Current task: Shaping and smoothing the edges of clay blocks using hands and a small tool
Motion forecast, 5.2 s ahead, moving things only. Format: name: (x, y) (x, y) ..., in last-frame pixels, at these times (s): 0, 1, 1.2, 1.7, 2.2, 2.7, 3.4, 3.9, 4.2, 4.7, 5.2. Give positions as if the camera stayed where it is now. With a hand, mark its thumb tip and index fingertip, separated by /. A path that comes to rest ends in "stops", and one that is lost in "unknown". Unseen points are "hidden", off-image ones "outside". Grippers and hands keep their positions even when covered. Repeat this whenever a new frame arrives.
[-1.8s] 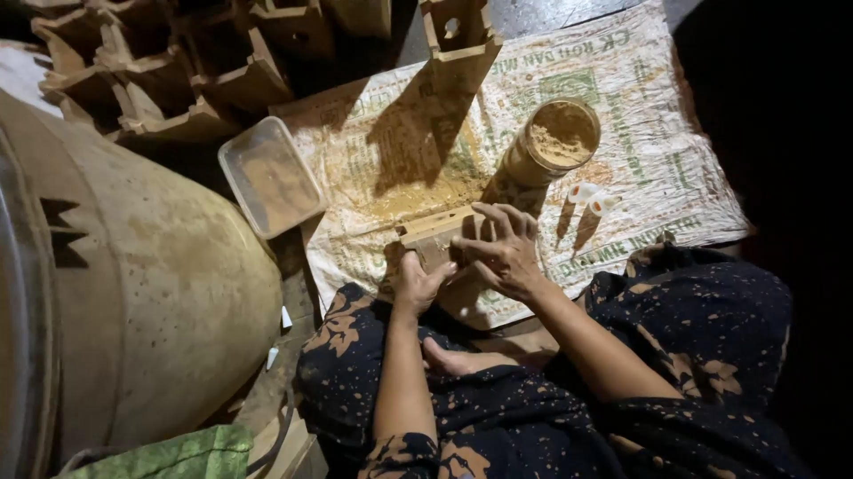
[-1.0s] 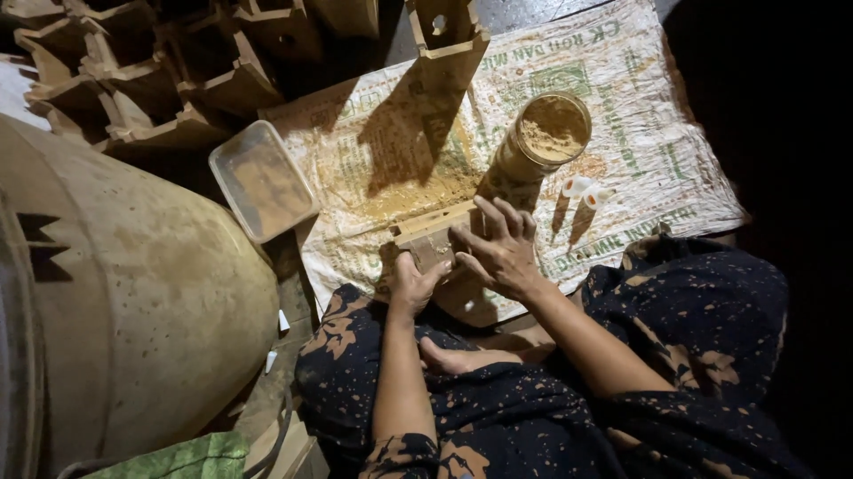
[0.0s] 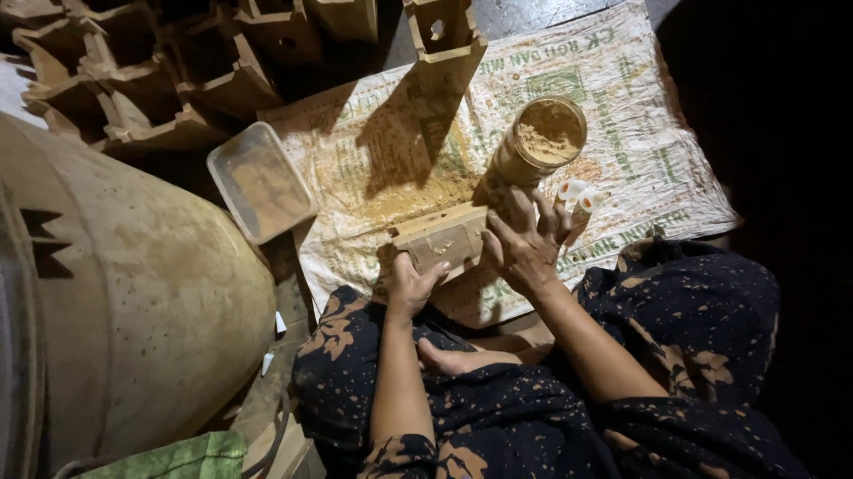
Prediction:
right hand: (481, 227)/(490, 214) (553, 150)/(555, 150) (546, 152)/(562, 147) (484, 219)/(486, 213) (475, 221)/(486, 213) (477, 226)/(486, 220) (475, 225)/(496, 233) (480, 215)/(488, 224) (485, 225)/(489, 207) (544, 151)/(550, 156) (494, 218)/(492, 214)

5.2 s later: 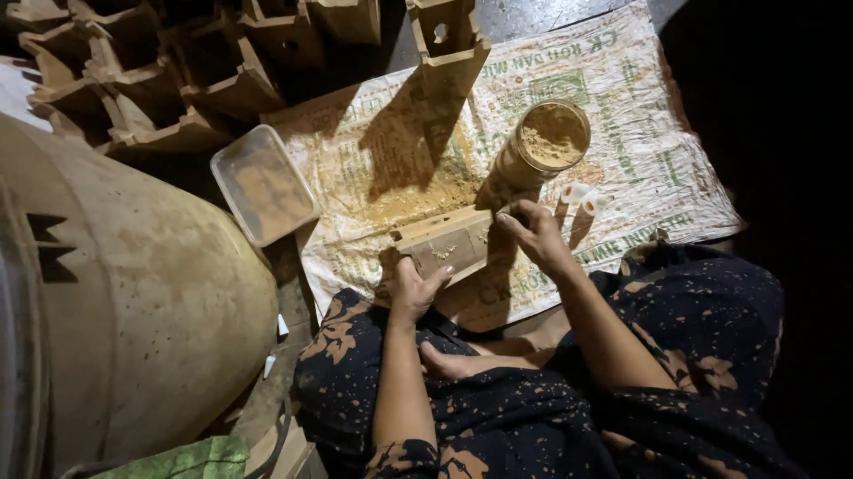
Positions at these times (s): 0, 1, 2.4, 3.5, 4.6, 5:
small white glue bottle: (590, 204) (590, 204) (590, 204) (590, 204) (504, 270) (485, 278)
right hand: (499, 221)/(498, 216) (489, 226)/(492, 224) (442, 251)/(434, 244) (474, 256)/(473, 250) (497, 276)/(492, 262) (473, 291)/(486, 267)

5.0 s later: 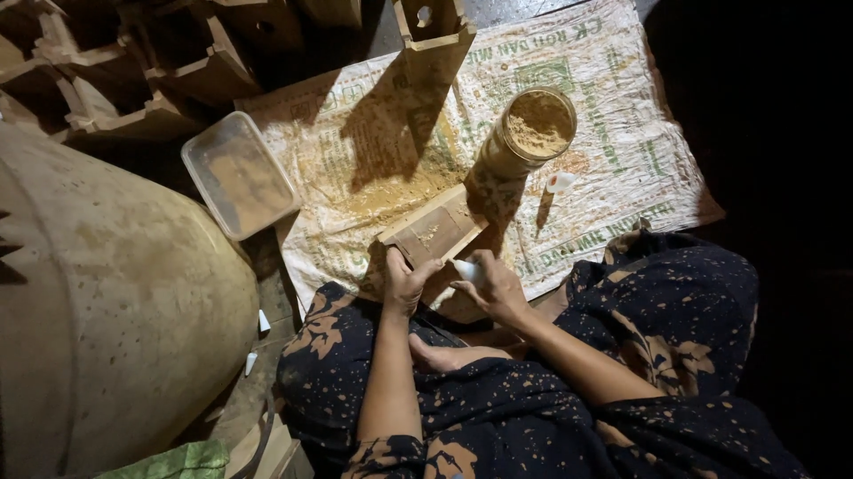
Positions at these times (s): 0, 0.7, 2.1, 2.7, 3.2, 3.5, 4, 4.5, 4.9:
small white glue bottle: (468, 270) (465, 274) (470, 255) (425, 253) (414, 254) (411, 254) (409, 254) (410, 255) (415, 249)
left hand: (435, 268)/(419, 255) (442, 262)/(425, 249) (451, 270)/(422, 246) (446, 269)/(435, 259) (454, 276)/(438, 274) (416, 252)/(436, 243) (398, 250)/(438, 245) (396, 251)/(436, 241) (461, 276)/(435, 256)
right hand: (457, 282)/(470, 257) (460, 290)/(463, 275) (468, 266)/(465, 247) (440, 257)/(439, 247) (431, 254)/(428, 243) (426, 254)/(425, 243) (424, 252)/(424, 245) (425, 254)/(424, 245) (427, 250)/(430, 241)

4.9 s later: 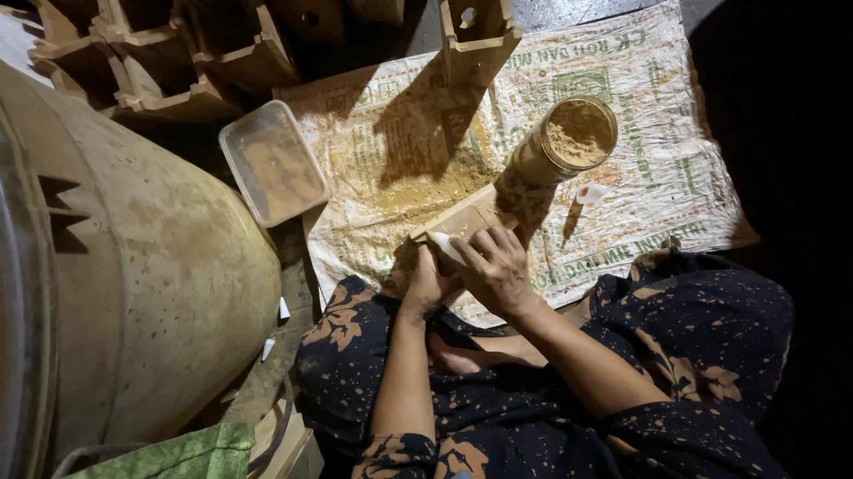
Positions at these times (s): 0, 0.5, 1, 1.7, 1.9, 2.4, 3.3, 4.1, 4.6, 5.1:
hollow tan block: (461, 229) (459, 230) (458, 230) (459, 232) (457, 232) (456, 232) (455, 238) (445, 218) (404, 203) (412, 206)
small white glue bottle: (446, 246) (458, 240) (470, 233) (485, 225) (487, 223) (497, 215) (623, 232) (606, 205) (609, 211) (613, 210)
left hand: (482, 279)/(456, 258) (463, 280)/(455, 267) (463, 275)/(449, 265) (465, 280)/(448, 257) (468, 282)/(448, 250) (462, 286)/(442, 249) (472, 283)/(437, 260) (437, 254)/(433, 246) (417, 258)/(409, 237) (424, 245)/(411, 242)
right hand: (451, 250)/(455, 242) (462, 246)/(466, 236) (476, 240)/(477, 230) (493, 230)/(493, 222) (493, 225)/(496, 220) (500, 218)/(503, 212) (610, 231)/(630, 227) (597, 207)/(618, 198) (618, 218)/(634, 204) (625, 216)/(646, 197)

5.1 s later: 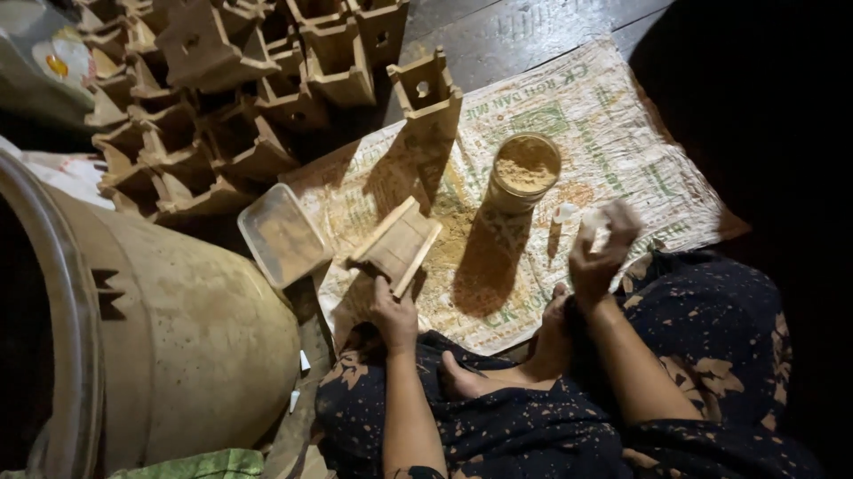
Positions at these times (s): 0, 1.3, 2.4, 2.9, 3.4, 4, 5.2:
hollow tan block: (396, 247) (399, 264) (415, 264) (415, 263) (419, 270) (421, 271) (428, 278)
left hand: (412, 282)/(400, 280) (355, 269)/(377, 268) (340, 290)/(386, 267) (396, 257)/(403, 264) (390, 271)/(403, 294) (394, 268)/(401, 303) (407, 267)/(408, 300)
right hand: (590, 223)/(602, 203) (566, 261)/(575, 262) (459, 251)/(464, 241) (529, 161)/(523, 160) (531, 170)/(529, 175) (484, 265)/(485, 258) (484, 285)/(492, 253)

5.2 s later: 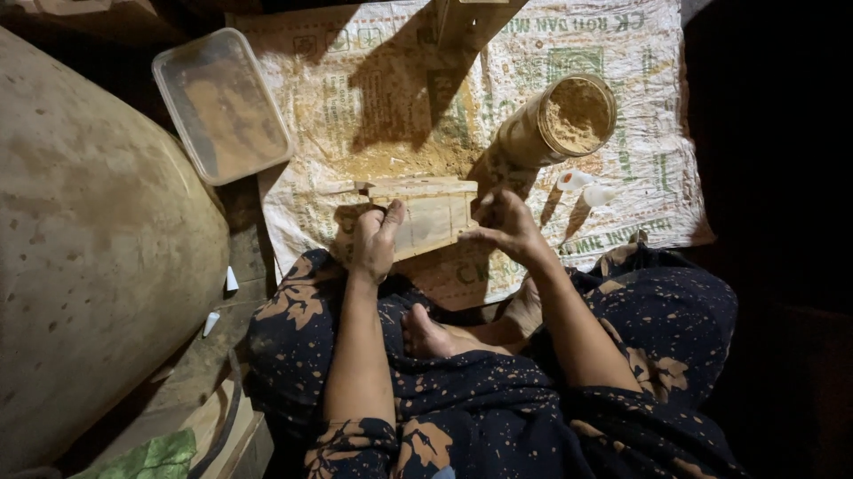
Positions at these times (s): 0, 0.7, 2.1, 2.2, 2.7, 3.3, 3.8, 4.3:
left hand: (399, 197)/(388, 235) (404, 215)/(389, 200) (402, 212)/(402, 222) (398, 213)/(400, 218) (393, 222)/(402, 215) (393, 205)/(400, 216) (386, 205)/(401, 208) (394, 206)/(403, 201)
right hand: (469, 237)/(485, 204) (462, 235)/(482, 203) (476, 204)/(490, 188) (523, 170)/(518, 175) (579, 121)/(578, 142) (473, 223)/(482, 200) (466, 217)/(490, 186) (462, 211)/(489, 173)

